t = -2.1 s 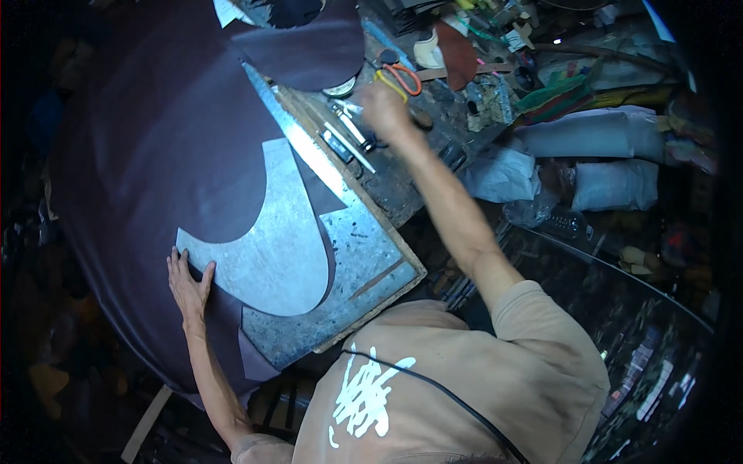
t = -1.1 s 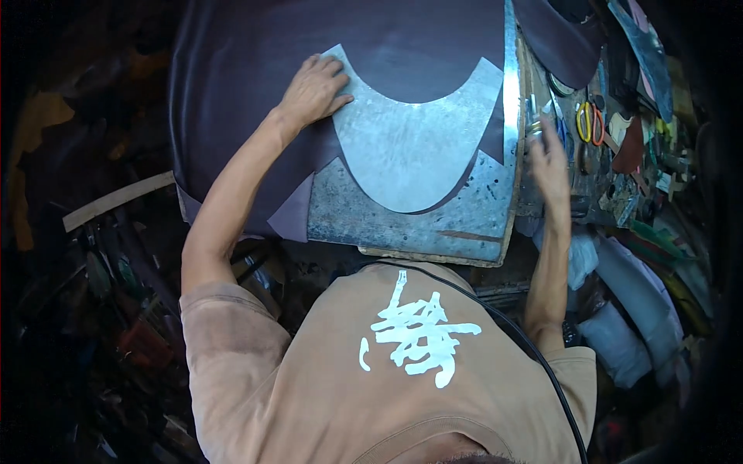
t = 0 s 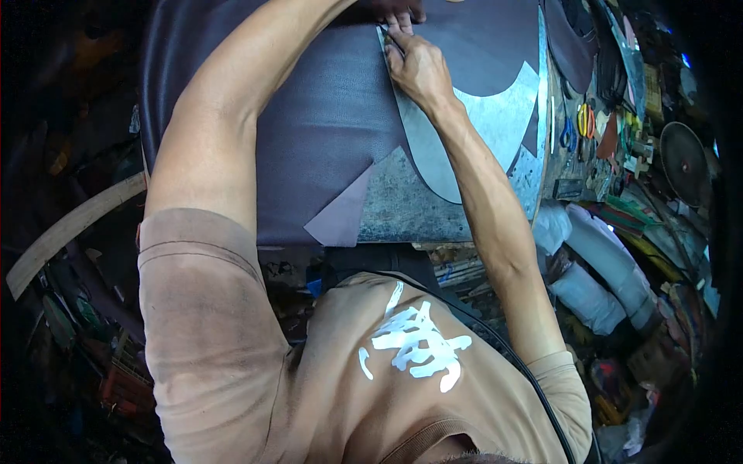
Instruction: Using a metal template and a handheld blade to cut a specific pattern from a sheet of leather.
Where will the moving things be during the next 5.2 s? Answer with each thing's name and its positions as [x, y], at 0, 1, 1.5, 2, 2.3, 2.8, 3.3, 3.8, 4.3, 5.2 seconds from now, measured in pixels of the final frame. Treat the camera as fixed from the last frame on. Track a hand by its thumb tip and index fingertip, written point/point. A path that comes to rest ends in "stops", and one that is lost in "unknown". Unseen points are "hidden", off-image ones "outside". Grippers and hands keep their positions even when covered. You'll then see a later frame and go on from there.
metal-handled cutting blade: [390, 44] [387, 48] [389, 60] [405, 110] [415, 143] [423, 165] [440, 200] [447, 205] [456, 208] [475, 201]
left hand: outside/[413, 25] [467, 10]/[419, 18] [460, 35]/[418, 29] [397, 78]/[404, 65] [397, 81]/[411, 61] [417, 129]/[427, 91] [415, 137]/[426, 91] [424, 168]/[442, 121] [433, 183]/[441, 123] [457, 184]/[437, 126]
right hand: [391, 49]/[392, 31] [391, 53]/[392, 39] [393, 67]/[395, 57] [404, 113]/[406, 95] [414, 142]/[416, 125] [421, 165]/[421, 150] [440, 202]/[438, 188] [451, 210]/[447, 196] [461, 214]/[454, 200] [492, 201]/[481, 193]

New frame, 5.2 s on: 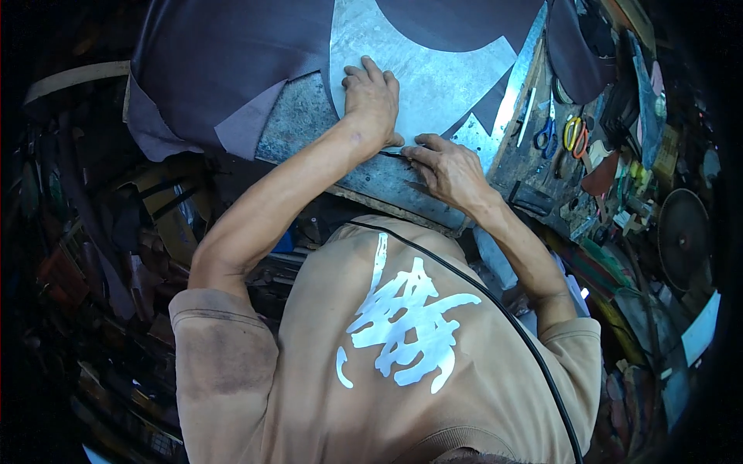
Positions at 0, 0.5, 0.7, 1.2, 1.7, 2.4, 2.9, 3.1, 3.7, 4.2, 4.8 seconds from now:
metal-handled cutting blade: [402, 157] [433, 150] [446, 141] [433, 31] outside outside outside outside outside [402, 33] [419, 51]
left hand: [391, 138]/[383, 71] [393, 142]/[383, 74] [391, 142]/[382, 75] [361, 71]/[364, 71] [368, 67]/[364, 3] [361, 56]/[363, 8] [360, 53]/[361, 9] [359, 55]/[361, 8] [362, 53]/[367, 3] [358, 53]/[363, 0] [395, 103]/[403, 61]
right hand: [423, 163]/[412, 150] [450, 152]/[434, 142] [461, 141]/[444, 132] [440, 34]/[432, 23] outside outside outside outside outside [401, 35]/[402, 29] [421, 53]/[417, 45]

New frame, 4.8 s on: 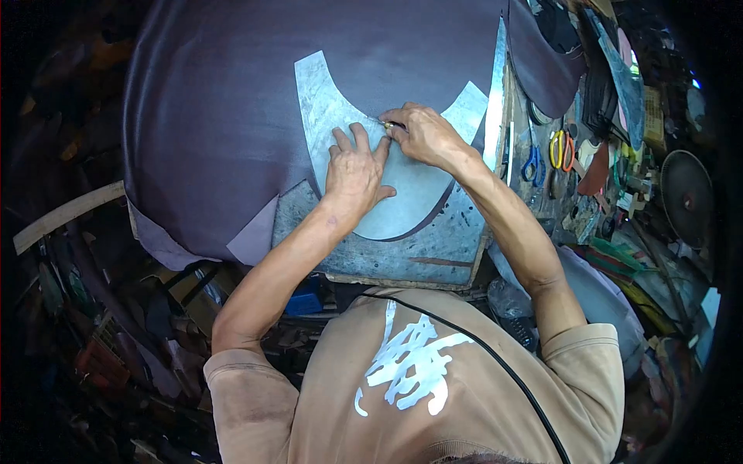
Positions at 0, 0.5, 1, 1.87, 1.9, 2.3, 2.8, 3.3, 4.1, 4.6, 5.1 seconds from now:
metal-handled cutting blade: [391, 124] [430, 125] [459, 97] [476, 70] [478, 69] [484, 97] [480, 95] [494, 112] [486, 122] [482, 122] [461, 166]
left hand: [383, 184]/[380, 140] [385, 194]/[381, 139] [381, 197]/[379, 142] [380, 197]/[377, 142] [379, 196]/[377, 141] [436, 147]/[451, 115] [437, 147]/[458, 106] [438, 147]/[459, 108] [444, 151]/[470, 111] stops
right hand: [394, 128]/[388, 117] [436, 129]/[427, 120] [466, 99]/[452, 95] [482, 68]/[471, 67] [482, 70]/[470, 68] [482, 97]/[477, 88] [481, 96]/[476, 86] [499, 116]/[494, 107] [483, 121]/[490, 115] [480, 120]/[485, 115] [460, 168]/[464, 163]

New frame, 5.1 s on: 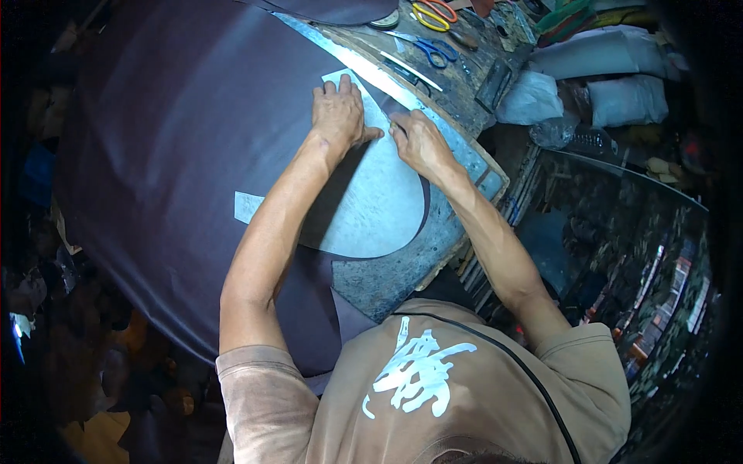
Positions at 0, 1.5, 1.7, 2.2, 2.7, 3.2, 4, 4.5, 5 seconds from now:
metal-handled cutting blade: [396, 126] [434, 209] [440, 209] [418, 110] [397, 114] [499, 120] outside [469, 96] [445, 192]
thin purple leather offcut strip: hidden [411, 127] [411, 127] [402, 120] [390, 126] [480, 144] outside hidden hidden
left hand: [377, 136]/[350, 88] [410, 190]/[390, 158] [406, 187]/[387, 157] [409, 188]/[395, 158] [415, 168]/[390, 155] [406, 173]/[379, 165] [403, 184]/[377, 170] [352, 289]/[329, 289] [376, 245]/[350, 232]
right hand: [396, 129]/[395, 121] [432, 212]/[434, 199] [435, 211]/[437, 202] [413, 121]/[418, 110] [398, 126]/[401, 112] [501, 133]/[498, 128] outside [444, 80]/[446, 89] [422, 167]/[418, 164]

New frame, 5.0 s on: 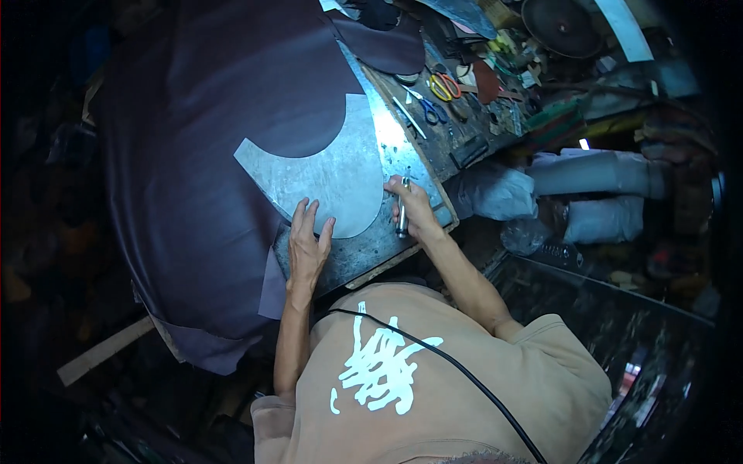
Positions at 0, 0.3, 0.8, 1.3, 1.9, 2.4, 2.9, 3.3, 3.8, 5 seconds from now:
curved metal template: [332, 186] [333, 186] [335, 190] [279, 138] [241, 236] [249, 235] [255, 239] [249, 239] [251, 234] [252, 227]
metal-handled cutting blade: [403, 211] [405, 196] [399, 196] [370, 182] [431, 150] [457, 13] [437, 72] outside [420, 6] [433, 59]
U-shaped purple leather piece: hidden hidden hidden [343, 175] [381, 170] [414, 21] [392, 52] outside outside [392, 48]
left hand: [331, 221]/[315, 203] [317, 219]/[298, 203] [340, 131]/[320, 120] [247, 88]/[261, 90] [234, 175]/[231, 177] [232, 188]/[227, 189] [232, 191]/[228, 196] [227, 191]/[223, 198] [232, 190]/[228, 195] [233, 186]/[228, 191]
right hand: [392, 180]/[389, 183] [392, 172]/[388, 169] [386, 171]/[378, 166] [362, 186]/[365, 174] [419, 153]/[417, 151] outside [427, 59]/[427, 54] outside outside [424, 54]/[430, 48]

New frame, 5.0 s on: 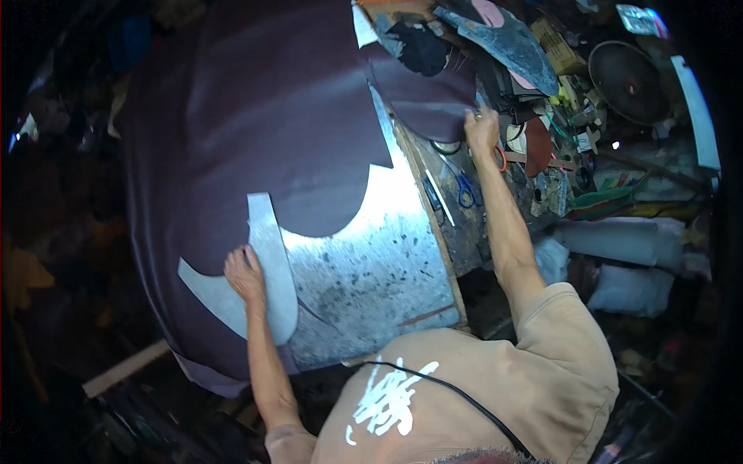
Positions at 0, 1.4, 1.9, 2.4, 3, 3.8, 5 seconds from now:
curved metal template: [262, 292] [318, 186] [302, 198] stops
metal-handled cutting blade: [478, 117] hidden [425, 226] [419, 216] [422, 198] [399, 160] [437, 275]
large dark purple leather sheet: [250, 128] [250, 128] [250, 128] [175, 259] [188, 194] [226, 114] [258, 241]
left hand: [247, 248]/[242, 250] [330, 122]/[332, 123] [201, 241]/[193, 238] [170, 341]/[174, 343] [188, 298]/[186, 300] [189, 278]/[189, 273] [240, 386]/[240, 379]
right hand: [468, 110]/[478, 102] [408, 235]/[411, 230] [408, 214]/[410, 217] [406, 205]/[407, 207] [410, 193]/[414, 197] [376, 139]/[384, 144] [418, 260]/[428, 257]

